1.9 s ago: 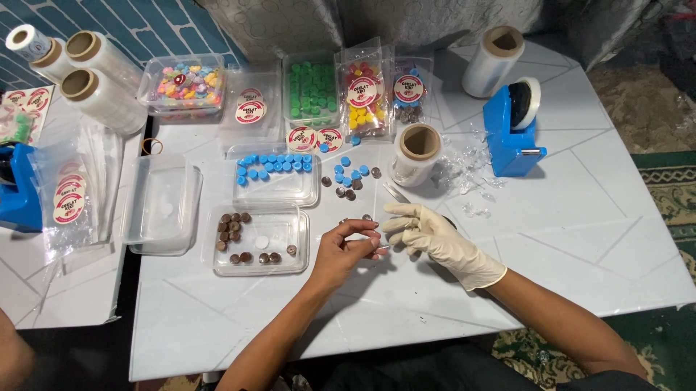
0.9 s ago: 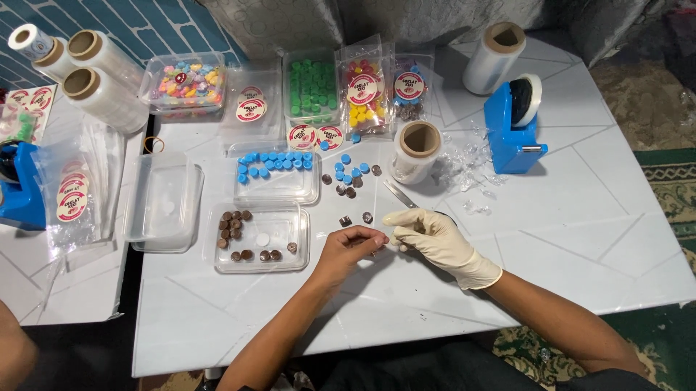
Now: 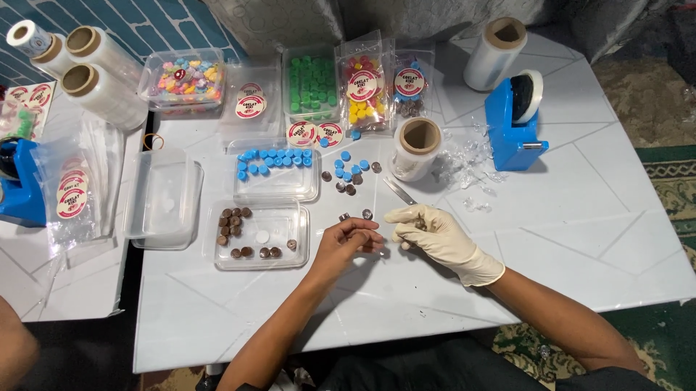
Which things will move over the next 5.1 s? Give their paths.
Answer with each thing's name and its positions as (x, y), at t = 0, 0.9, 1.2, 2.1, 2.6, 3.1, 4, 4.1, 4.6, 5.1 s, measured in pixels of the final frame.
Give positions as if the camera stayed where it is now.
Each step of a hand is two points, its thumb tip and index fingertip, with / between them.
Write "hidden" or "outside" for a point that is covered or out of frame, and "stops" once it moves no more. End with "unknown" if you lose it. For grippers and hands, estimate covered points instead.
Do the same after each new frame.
small piece of clear plastic film: (386, 245) (392, 244) (393, 242) (393, 230) (395, 230) (389, 233) (389, 232) (389, 233) (388, 232) (384, 241)
left hand: (369, 236)/(378, 228) (376, 247)/(388, 243) (382, 252)/(387, 242) (380, 233)/(379, 233) (383, 235)/(375, 233) (377, 232)/(373, 234) (376, 234)/(370, 231) (383, 237)/(372, 230) (378, 236)/(374, 233) (377, 237)/(377, 237)
right hand: (395, 233)/(391, 215) (401, 221)/(398, 205) (403, 221)/(400, 205) (409, 211)/(406, 196) (408, 214)/(406, 198) (400, 221)/(401, 204) (404, 223)/(404, 199) (404, 222)/(404, 200) (402, 227)/(409, 191) (390, 235)/(394, 201)

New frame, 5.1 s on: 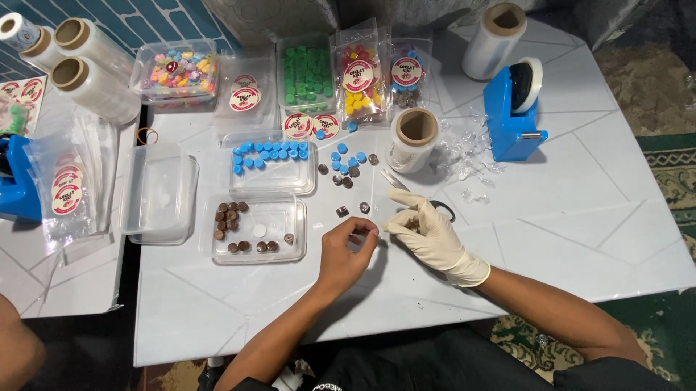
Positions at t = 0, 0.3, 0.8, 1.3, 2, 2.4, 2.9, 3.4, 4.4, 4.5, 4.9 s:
small piece of clear plastic film: (382, 235) (376, 238) (380, 232) (377, 235) (374, 232) (370, 238) (366, 232) (366, 237) (384, 235) stops
left hand: (374, 231)/(374, 231) (370, 231)/(371, 230) (375, 230)/(376, 229) (363, 225)/(364, 227) (367, 228)/(366, 229) (354, 222)/(354, 223) (347, 218)/(347, 218) (349, 216)/(349, 215) (374, 232)/(370, 230) (366, 226)/(368, 227) (360, 243)/(360, 249)
right hand: (387, 229)/(391, 194) (386, 231)/(388, 199) (385, 233)/(387, 199) (384, 244)/(389, 197) (384, 244)/(378, 221) (378, 241)/(378, 241) (386, 246)/(380, 210) (379, 248)/(372, 217) (406, 236)/(393, 202) stops

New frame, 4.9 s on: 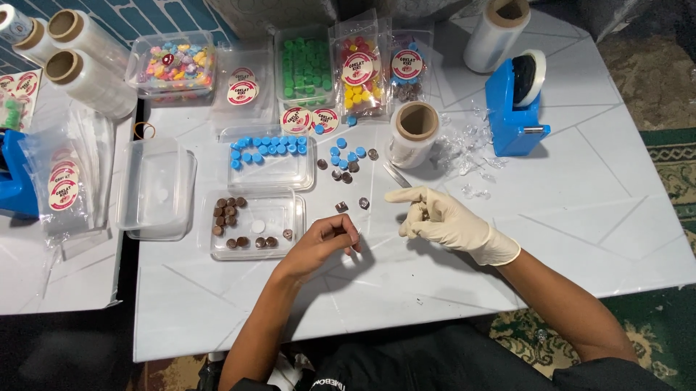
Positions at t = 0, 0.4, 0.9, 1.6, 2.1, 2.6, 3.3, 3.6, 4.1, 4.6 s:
small piece of clear plastic film: (380, 232) (391, 228) (380, 235) (377, 237) (385, 242) (379, 234) (401, 227) (400, 223) stops
left hand: (358, 237)/(358, 243) (361, 213)/(357, 217) (363, 232)/(349, 229) (370, 230)/(368, 229) (366, 224)/(373, 222) (371, 231)/(375, 229) (342, 208)/(340, 206) (341, 216)/(341, 203) (343, 202)/(341, 189) (361, 200)/(356, 183)
right hand: (406, 229)/(391, 193) (407, 235)/(390, 197) (401, 240)/(382, 201) (386, 234)/(379, 217) (387, 227)/(381, 205) (386, 234)/(374, 218) (403, 201)/(392, 200) (405, 196)/(392, 196) stops

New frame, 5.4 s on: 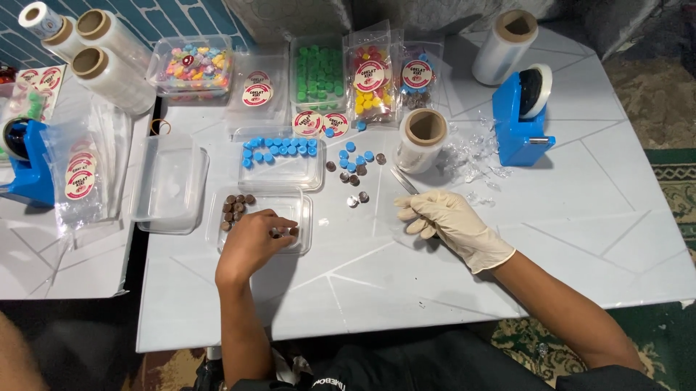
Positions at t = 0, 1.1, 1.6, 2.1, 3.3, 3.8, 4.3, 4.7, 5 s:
round brown chocolate: (293, 230) (396, 218) (397, 221) (398, 223) (399, 222) (397, 221) (397, 213) (396, 212) (393, 220)
left hand: (288, 240)/(294, 228) (394, 226)/(399, 212) (397, 228)/(399, 218) (396, 228)/(400, 219) (388, 221)/(390, 220) (388, 223)/(391, 220) (404, 232)/(409, 223) (402, 235)/(391, 209) (393, 230)/(391, 214)
right hand: (410, 199)/(401, 201) (409, 202)/(398, 203) (407, 204)/(396, 203) (406, 206)/(395, 204) (397, 223)/(399, 194) (390, 223)/(396, 189) (396, 215)/(403, 186) (397, 215)/(401, 190) (394, 223)/(396, 198)

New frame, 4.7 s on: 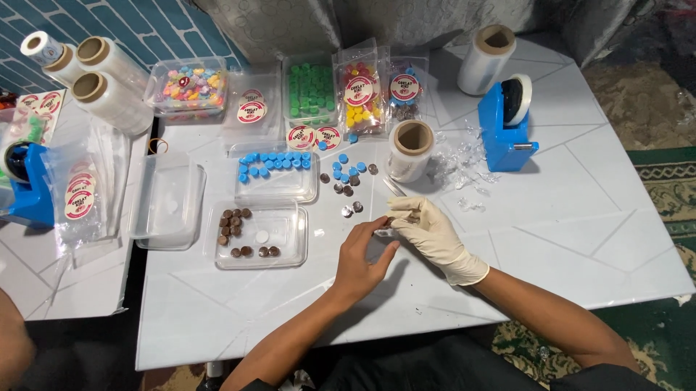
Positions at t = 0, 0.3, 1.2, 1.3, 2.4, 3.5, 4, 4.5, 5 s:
left hand: (396, 243)/(385, 217) (387, 238)/(385, 222) (392, 238)/(370, 212) (392, 239)/(378, 219) (386, 235)/(383, 223) (385, 237)/(392, 238) (400, 246)/(384, 222) (380, 233)/(382, 227) (384, 240)/(387, 239)
right hand: (391, 223)/(394, 199) (389, 231)/(390, 207) (392, 223)/(389, 202) (390, 225)/(385, 208) (383, 232)/(378, 216) stops

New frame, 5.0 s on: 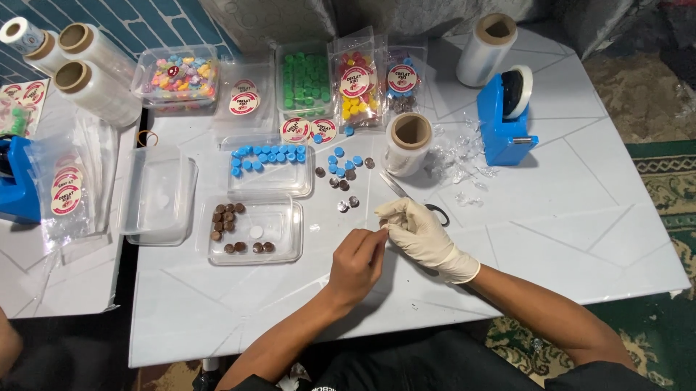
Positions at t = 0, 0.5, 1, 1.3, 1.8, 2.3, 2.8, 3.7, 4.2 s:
small piece of clear plastic film: (386, 226) (388, 218) (385, 223) (386, 226) (380, 227) (372, 233) (383, 234) (387, 229) (382, 232)
left hand: (381, 236)/(385, 235) (387, 230)/(373, 215) (384, 230)/(372, 214) (384, 235)/(386, 232) (378, 224)/(376, 219) (367, 224)/(370, 217) (378, 232)/(382, 226) (383, 232)/(381, 224) (373, 235)/(375, 242)
right hand: (382, 227)/(380, 210) (387, 217)/(390, 198) (382, 220)/(384, 201) (382, 221)/(385, 203) (379, 230)/(380, 223) (388, 227)/(386, 202) (384, 230)/(380, 217) (379, 229)/(379, 219) (378, 238)/(376, 226)

